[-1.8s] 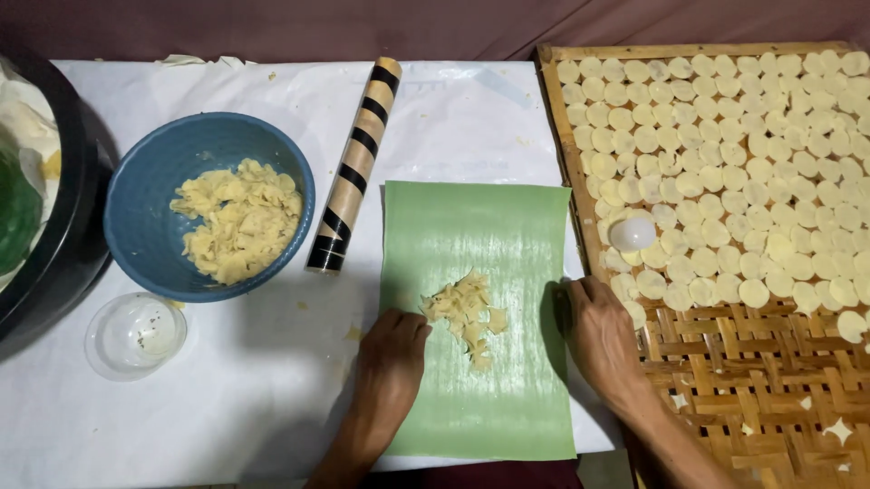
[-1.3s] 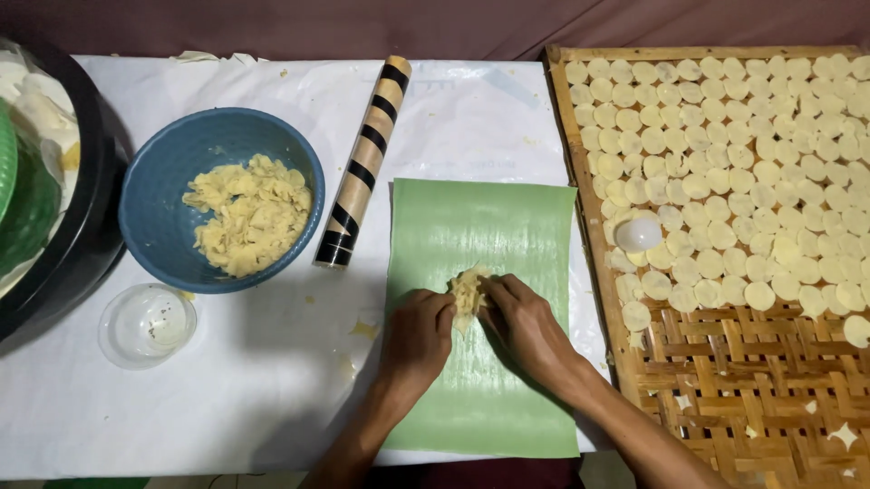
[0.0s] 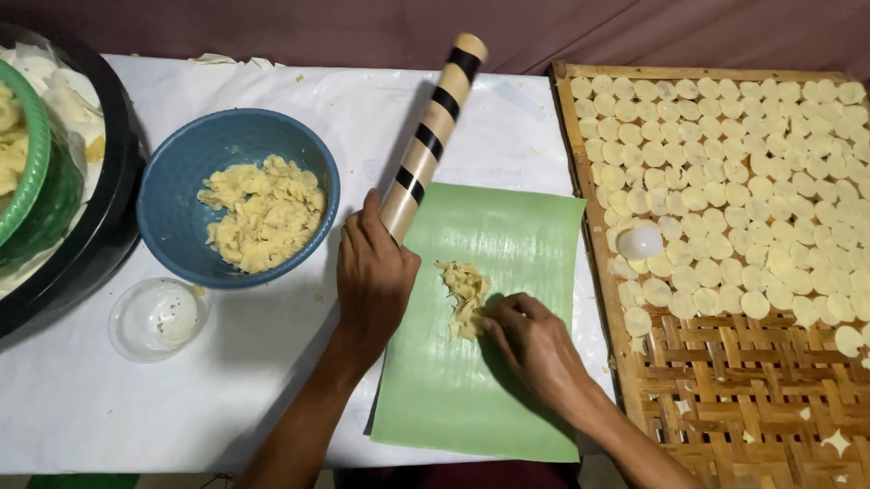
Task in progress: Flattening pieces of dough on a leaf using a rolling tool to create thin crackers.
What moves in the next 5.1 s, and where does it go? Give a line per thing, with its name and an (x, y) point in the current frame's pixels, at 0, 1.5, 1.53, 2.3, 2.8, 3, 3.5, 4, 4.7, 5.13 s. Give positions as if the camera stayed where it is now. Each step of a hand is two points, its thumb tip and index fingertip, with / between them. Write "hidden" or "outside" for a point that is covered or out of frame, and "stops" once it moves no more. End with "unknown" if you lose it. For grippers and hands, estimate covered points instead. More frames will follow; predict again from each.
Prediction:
black-striped rolling pin: (426, 145) (459, 290) (459, 291) (459, 308) (468, 315) (466, 327) (465, 353) (464, 344) (466, 348) (468, 360)
left hand: (378, 247)/(372, 196) (451, 285)/(419, 252) (449, 278)/(418, 242) (440, 291)/(420, 247) (446, 257)/(417, 211) (441, 269)/(412, 229) (434, 361)/(417, 317) (441, 351)/(420, 302) (433, 323)/(420, 273) (435, 351)/(415, 300)
right hand: (488, 322)/(480, 310) (459, 251)/(476, 205) (460, 251)/(477, 204) (473, 292)/(489, 242) (497, 287)/(505, 255) (487, 283)/(508, 239) (499, 373)/(510, 327) (494, 360)/(502, 313) (492, 328)/(506, 285) (498, 361)/(519, 312)

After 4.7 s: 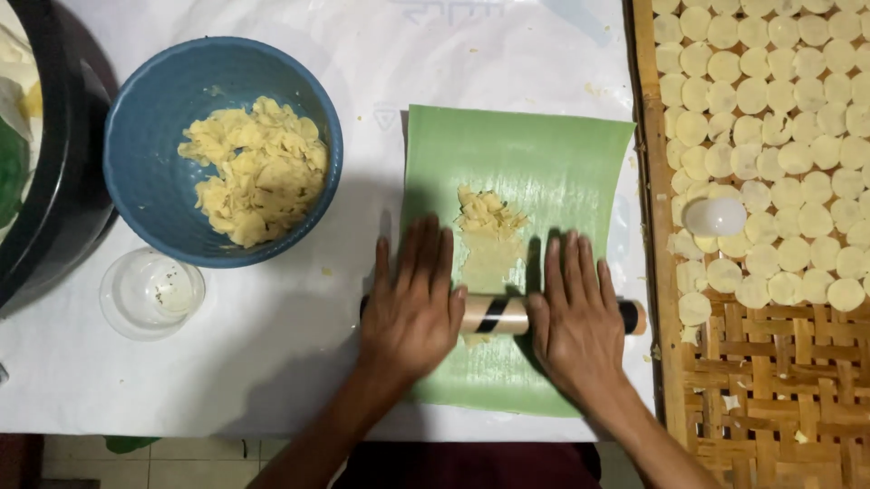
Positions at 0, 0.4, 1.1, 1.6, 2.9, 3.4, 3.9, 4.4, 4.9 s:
black-striped rolling pin: (500, 315) (503, 330) (515, 353) (480, 233) (471, 250) (473, 239) (481, 275) (484, 276) (500, 287)
green banana leaf: (507, 261) (507, 261) (507, 261) (520, 271) (436, 295) stops
small portion of yellow dough: (491, 257) (491, 257) (491, 257) (497, 279) (448, 269) stops
left hand: (464, 288)/(449, 230) (466, 319)/(443, 263) (462, 371)/(468, 339) (455, 281)/(433, 239) (437, 230)/(398, 191) (441, 216)/(405, 176) (461, 285)/(428, 240) (463, 285)/(426, 235) (470, 291)/(430, 244)
right hand: (531, 292)/(550, 242) (535, 330)/(564, 275) (572, 372)/(581, 331) (560, 146)/(565, 118) (488, 206)/(498, 135) (501, 193)/(498, 141) (513, 250)/(519, 205) (499, 240)/(502, 183) (526, 285)/(537, 225)

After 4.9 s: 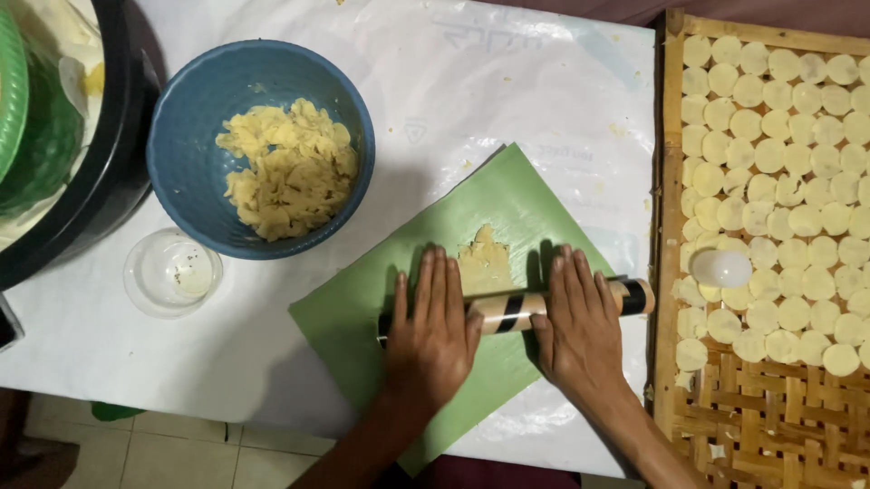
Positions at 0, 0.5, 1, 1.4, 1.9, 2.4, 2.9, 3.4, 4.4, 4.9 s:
black-striped rolling pin: (514, 312) (525, 346) (463, 255) (476, 273) (506, 240) (511, 279) (516, 281) (514, 275) (520, 324) (468, 260)
green banana leaf: (459, 307) (459, 307) (471, 311) (495, 276) (499, 292) (499, 292) (499, 292) (499, 292) (499, 292) (509, 276)
small portion of yellow dough: (480, 278) (480, 278) (467, 312) (477, 288) (492, 302) (492, 302) (492, 302) (492, 302) (492, 302) (501, 289)
left hand: (484, 312)/(452, 260) (469, 352)/(471, 333) (389, 311)/(378, 273) (400, 313)/(404, 266) (468, 270)/(463, 234) (484, 302)/(462, 247) (492, 291)/(467, 239) (497, 308)/(475, 254) (482, 350)/(464, 309) (423, 281)/(418, 248)
right hand: (539, 315)/(557, 258) (577, 396)/(588, 358) (577, 301)/(658, 268) (614, 185)/(615, 171) (530, 192)/(544, 142) (552, 270)/(561, 218) (550, 274)/(563, 223) (550, 271)/(561, 224) (517, 423)/(551, 355) (556, 391)/(514, 363)

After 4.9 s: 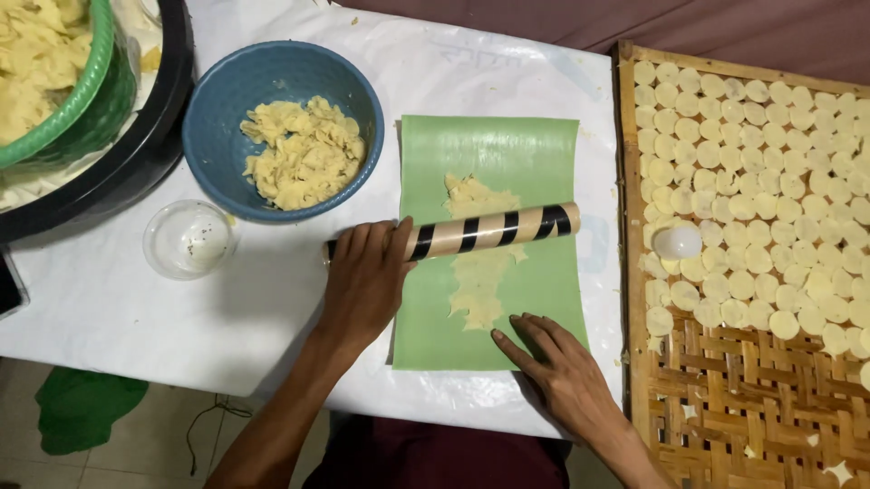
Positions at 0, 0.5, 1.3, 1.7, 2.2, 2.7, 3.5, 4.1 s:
black-striped rolling pin: (453, 236) (450, 204) (473, 230) (465, 219) (469, 226) (471, 192) (477, 217) (479, 228)
green banana leaf: (489, 244) (467, 273) stops
small portion of yellow dough: (483, 257) (467, 282) stops
left hand: (413, 258)/(409, 224) (419, 249)/(400, 215) (436, 259)/(432, 219) (437, 208)/(415, 176) (436, 209)/(413, 168) (438, 143)/(407, 105) (443, 248)/(430, 214) (452, 219)/(427, 181)
right hand: (535, 358)/(497, 330) (511, 280)/(524, 244) (504, 201)/(493, 165) (464, 183)/(460, 142) (463, 188)/(467, 148) (480, 91)/(488, 66) (482, 149)/(493, 130) (492, 202)/(496, 158)

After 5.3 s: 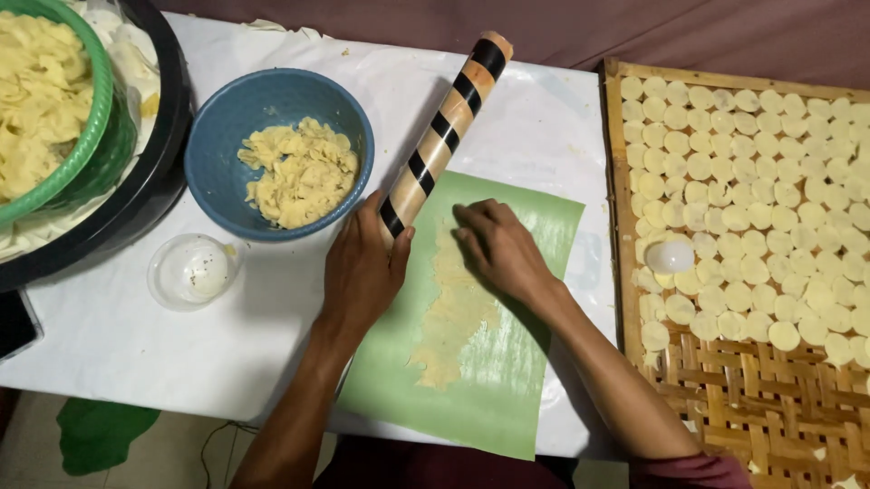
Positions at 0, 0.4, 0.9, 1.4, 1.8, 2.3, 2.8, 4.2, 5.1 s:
black-striped rolling pin: (438, 147) (434, 161) (447, 192) (486, 264) (471, 247) (474, 242) (477, 223) (476, 268) (481, 326)
green banana leaf: (466, 312) (466, 312) (466, 312) (452, 268) (453, 248) stops
small portion of yellow dough: (455, 307) (451, 301) (457, 321) (446, 313) (457, 282) stops
left hand: (412, 230)/(378, 192) (403, 252)/(370, 213) (403, 272)/(379, 224) (423, 285)/(426, 253) (414, 266)/(425, 235) (442, 218)/(428, 176) (451, 187)/(429, 145) (449, 236)/(418, 188) (436, 373)/(432, 332)
right hand: (460, 236)/(452, 215) (453, 239)/(455, 229) (476, 366)/(461, 348) (507, 391)/(477, 369) (501, 259)/(501, 232) (482, 211)/(503, 164) (486, 169)/(500, 136) (491, 231)/(507, 190) (530, 362)/(526, 327)

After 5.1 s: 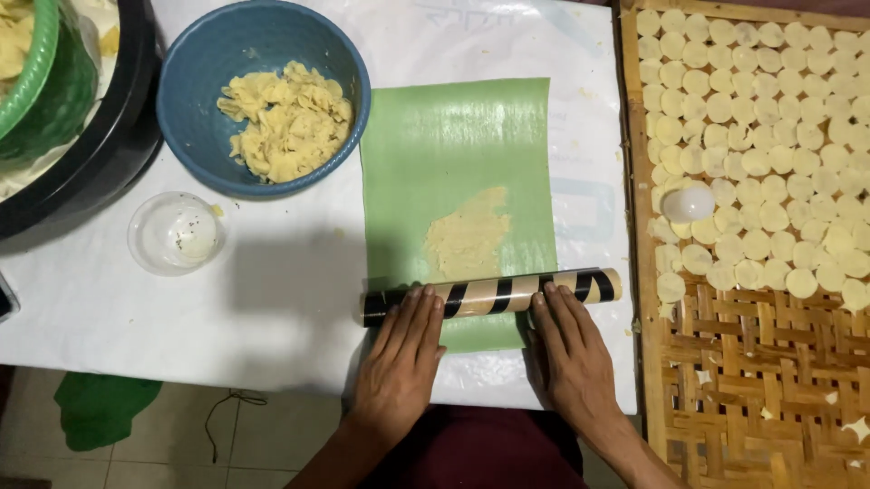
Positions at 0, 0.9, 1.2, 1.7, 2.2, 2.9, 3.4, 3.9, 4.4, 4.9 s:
black-striped rolling pin: (491, 296) (492, 248) (497, 253) (494, 248) (493, 260) (505, 330) (489, 321) (404, 234) (387, 228) (398, 224)
green banana leaf: (459, 220) (459, 220) (459, 220) (459, 220) (459, 220) (459, 220) (459, 220) (453, 193) (439, 183) (439, 183)
small portion of yellow dough: (468, 246) (468, 246) (468, 246) (468, 246) (468, 246) (468, 246) (468, 246) (454, 244) (432, 255) (432, 255)
left hand: (445, 345)/(441, 303) (456, 228)/(430, 176) (462, 255)/(435, 200) (457, 233)/(434, 188) (454, 202)/(424, 157) (459, 356)/(434, 309) (427, 342)/(425, 318) (363, 288)/(343, 260) (357, 269)/(335, 242) (365, 270)/(344, 240)
right hand: (541, 332)/(538, 297) (500, 215)/(511, 169) (506, 239)/(519, 190) (503, 226)/(517, 175) (508, 239)/(522, 197) (530, 346)/(548, 300) (519, 390)/(513, 352) (451, 331)/(482, 310) (329, 81)/(321, 72) (235, 44)/(240, 53)

